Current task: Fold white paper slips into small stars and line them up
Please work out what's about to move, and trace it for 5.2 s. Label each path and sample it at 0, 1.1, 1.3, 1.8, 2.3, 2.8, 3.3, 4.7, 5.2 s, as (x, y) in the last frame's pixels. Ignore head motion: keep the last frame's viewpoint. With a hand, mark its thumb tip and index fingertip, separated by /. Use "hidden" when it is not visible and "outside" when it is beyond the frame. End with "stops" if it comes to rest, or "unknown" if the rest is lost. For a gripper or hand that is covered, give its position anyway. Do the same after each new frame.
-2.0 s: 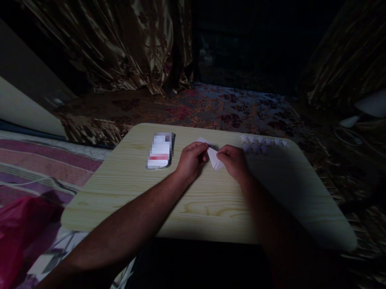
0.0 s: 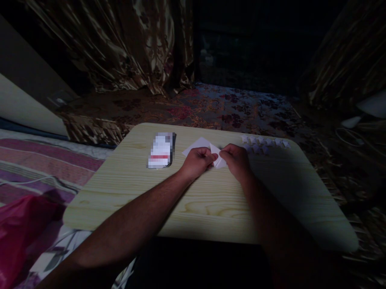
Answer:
folded white paper slip: (219, 160) (218, 158) (218, 157) (218, 157) (219, 157) (219, 156) (219, 156) (220, 153) (217, 149)

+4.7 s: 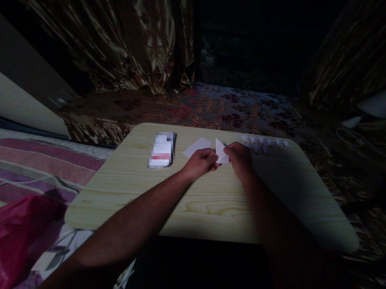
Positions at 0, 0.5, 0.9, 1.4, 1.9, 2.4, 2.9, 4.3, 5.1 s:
folded white paper slip: (221, 153) (217, 149) (219, 155) (218, 157) (216, 156) (214, 156) (215, 157) (212, 154) (210, 157)
left hand: (220, 156)/(217, 162) (217, 152)/(212, 155) (218, 154)/(213, 157) (220, 155)/(214, 156) (216, 153)/(213, 153) (213, 151)/(210, 152) (215, 153)/(212, 154) (209, 148)/(206, 150) (212, 152)/(208, 154)
right hand: (225, 149)/(226, 153) (222, 150)/(223, 154) (221, 150)/(221, 152) (221, 149)/(221, 153) (221, 147)/(220, 153) (221, 147)/(223, 160) (219, 148)/(222, 161) (222, 150)/(215, 145) (217, 159)/(214, 160)

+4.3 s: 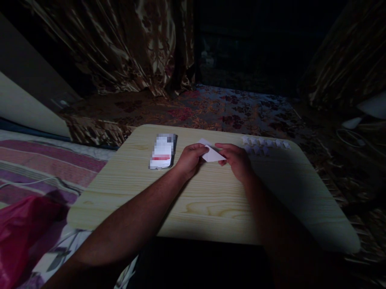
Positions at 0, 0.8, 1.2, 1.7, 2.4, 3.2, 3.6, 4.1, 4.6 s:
left hand: (210, 149)/(207, 151) (213, 153)/(209, 155) (216, 157)/(213, 155) (219, 160)/(215, 157) (217, 155)/(213, 160) (215, 150)/(213, 154) stops
right hand: (222, 151)/(215, 147) (217, 160)/(214, 161) (218, 155)/(220, 156) (219, 156)/(221, 156) (218, 157)/(220, 157) (218, 154)/(222, 156) (220, 151)/(220, 155) stops

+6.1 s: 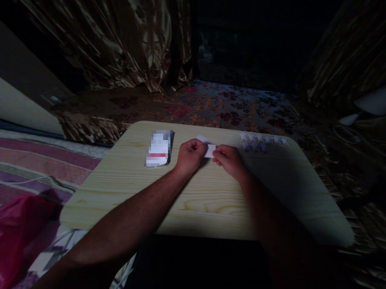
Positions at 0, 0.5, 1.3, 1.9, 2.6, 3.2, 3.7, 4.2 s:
left hand: (208, 146)/(205, 151) (206, 145)/(203, 150) (208, 144)/(205, 150) (212, 147)/(208, 149) stops

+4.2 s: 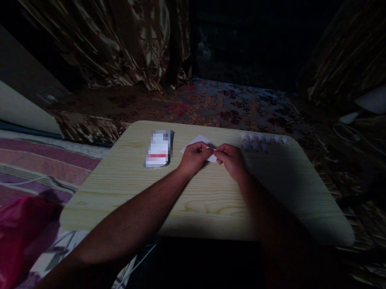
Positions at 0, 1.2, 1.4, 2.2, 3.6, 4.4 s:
left hand: (214, 150)/(210, 154) (212, 149)/(206, 154) (212, 148)/(206, 153) (214, 150)/(209, 154) (210, 148)/(209, 151) (208, 146)/(207, 143)

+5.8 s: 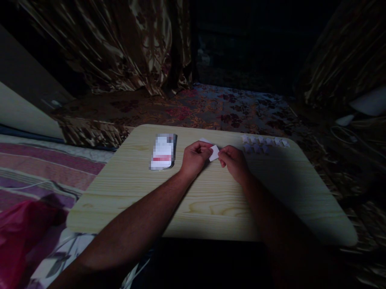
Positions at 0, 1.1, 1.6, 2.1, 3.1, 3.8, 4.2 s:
folded white paper slip: (214, 153) (213, 163) (212, 165) (214, 164) (212, 161) (216, 152) (215, 153)
left hand: (214, 150)/(212, 147) (217, 155)/(215, 150) (217, 157)/(215, 153) (218, 156)/(216, 153) (215, 153)/(213, 154) stops
right hand: (218, 153)/(220, 156) (216, 159)/(218, 161) (215, 160)/(217, 162) (217, 159)/(218, 161) (216, 157)/(219, 161) (216, 157)/(218, 143) (215, 158)/(216, 147)

